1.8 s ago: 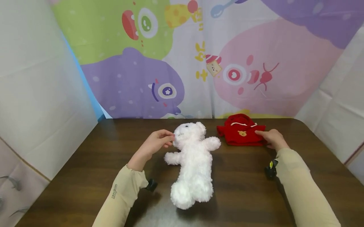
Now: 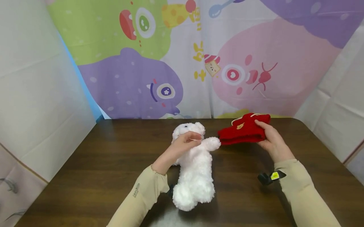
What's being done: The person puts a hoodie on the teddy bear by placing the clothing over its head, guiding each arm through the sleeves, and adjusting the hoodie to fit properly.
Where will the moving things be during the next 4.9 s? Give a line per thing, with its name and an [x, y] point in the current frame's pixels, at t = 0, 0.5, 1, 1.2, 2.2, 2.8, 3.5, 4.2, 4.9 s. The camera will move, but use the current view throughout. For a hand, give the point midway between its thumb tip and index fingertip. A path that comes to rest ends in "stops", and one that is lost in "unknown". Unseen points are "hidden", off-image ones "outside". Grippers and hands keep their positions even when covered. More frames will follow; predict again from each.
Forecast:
white teddy bear: [195, 164] [197, 163] [200, 162] [202, 162] [198, 165] [197, 166] [197, 166] [201, 167] [207, 165]
small red hoodie: hidden hidden hidden [230, 125] [218, 130] [206, 130] [194, 132] [190, 139] [199, 138]
left hand: [199, 139] [200, 136] [200, 130] [206, 129] [198, 129] [189, 126] [173, 124] [172, 138] [181, 139]

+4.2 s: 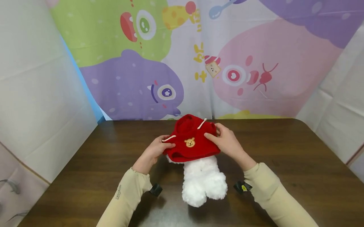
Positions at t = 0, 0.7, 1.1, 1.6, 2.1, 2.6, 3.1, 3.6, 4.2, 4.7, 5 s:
small red hoodie: [191, 140] [200, 139] [204, 145] [206, 145] [206, 145] [205, 145] [206, 143] [205, 134] [203, 110] [201, 116] [200, 122]
left hand: [173, 139] [182, 140] [184, 141] [191, 143] [193, 152] [190, 151] [189, 144] [188, 128] [188, 104] [186, 117] [186, 125]
right hand: [204, 130] [213, 137] [216, 146] [214, 142] [212, 158] [217, 157] [220, 148] [217, 128] [218, 105] [213, 115] [210, 123]

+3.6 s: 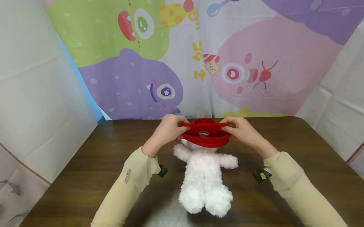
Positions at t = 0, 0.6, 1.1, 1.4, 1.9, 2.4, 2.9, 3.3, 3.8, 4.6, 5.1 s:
small red hoodie: [205, 133] [203, 109] [201, 115] [199, 121] [200, 122] [201, 122] [203, 124] [207, 125] [208, 126] [201, 125] [203, 127]
left hand: [187, 127] [187, 103] [185, 116] [185, 124] [184, 134] [189, 132] [192, 134] [193, 134] [197, 132] [199, 130] [199, 135]
right hand: [216, 127] [217, 104] [212, 114] [210, 122] [212, 131] [214, 135] [212, 135] [214, 139] [212, 139] [208, 136] [208, 140]

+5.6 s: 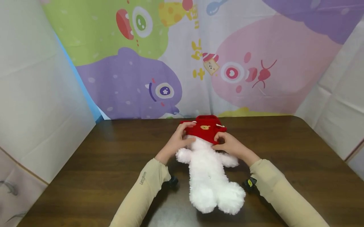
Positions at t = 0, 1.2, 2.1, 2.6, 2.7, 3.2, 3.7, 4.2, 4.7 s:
white teddy bear: [206, 166] [216, 167] [212, 169] [209, 166] [209, 166] [203, 161] [206, 164] [206, 163] [210, 167]
small red hoodie: [205, 128] [202, 131] [208, 127] [208, 125] [205, 125] [202, 123] [202, 125] [203, 132] [205, 136]
left hand: [193, 131] [189, 140] [190, 142] [198, 140] [196, 139] [193, 136] [196, 137] [194, 139] unknown
right hand: [210, 143] [211, 142] [213, 134] [214, 132] [212, 133] [211, 138] [206, 128] [199, 140] [207, 144]

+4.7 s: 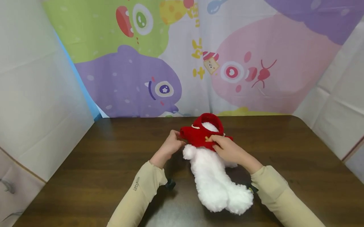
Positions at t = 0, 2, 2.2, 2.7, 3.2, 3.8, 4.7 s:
white teddy bear: [209, 166] [217, 167] [207, 167] [200, 165] [194, 161] [201, 166] [199, 170]
small red hoodie: [204, 135] [210, 137] [203, 138] [196, 134] [196, 132] [203, 139] [202, 148]
right hand: [206, 143] [217, 134] [211, 134] [208, 134] unknown

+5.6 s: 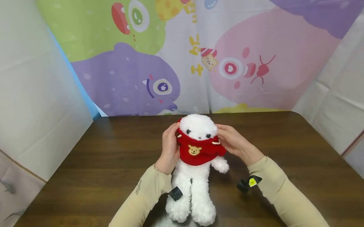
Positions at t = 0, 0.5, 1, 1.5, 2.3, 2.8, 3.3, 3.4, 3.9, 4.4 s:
white teddy bear: [194, 169] [194, 168] [203, 171] [202, 172] [203, 170] [204, 170] [210, 168] [210, 167] [203, 167] [203, 165]
left hand: [180, 123] [184, 123] [190, 127] [191, 129] [187, 128] [186, 127] [183, 127] [182, 130] [192, 139] [190, 142]
right hand: [205, 128] [206, 129] [206, 128] [204, 129] [202, 137] [205, 143] [214, 142] [215, 142] [208, 149] [209, 147]

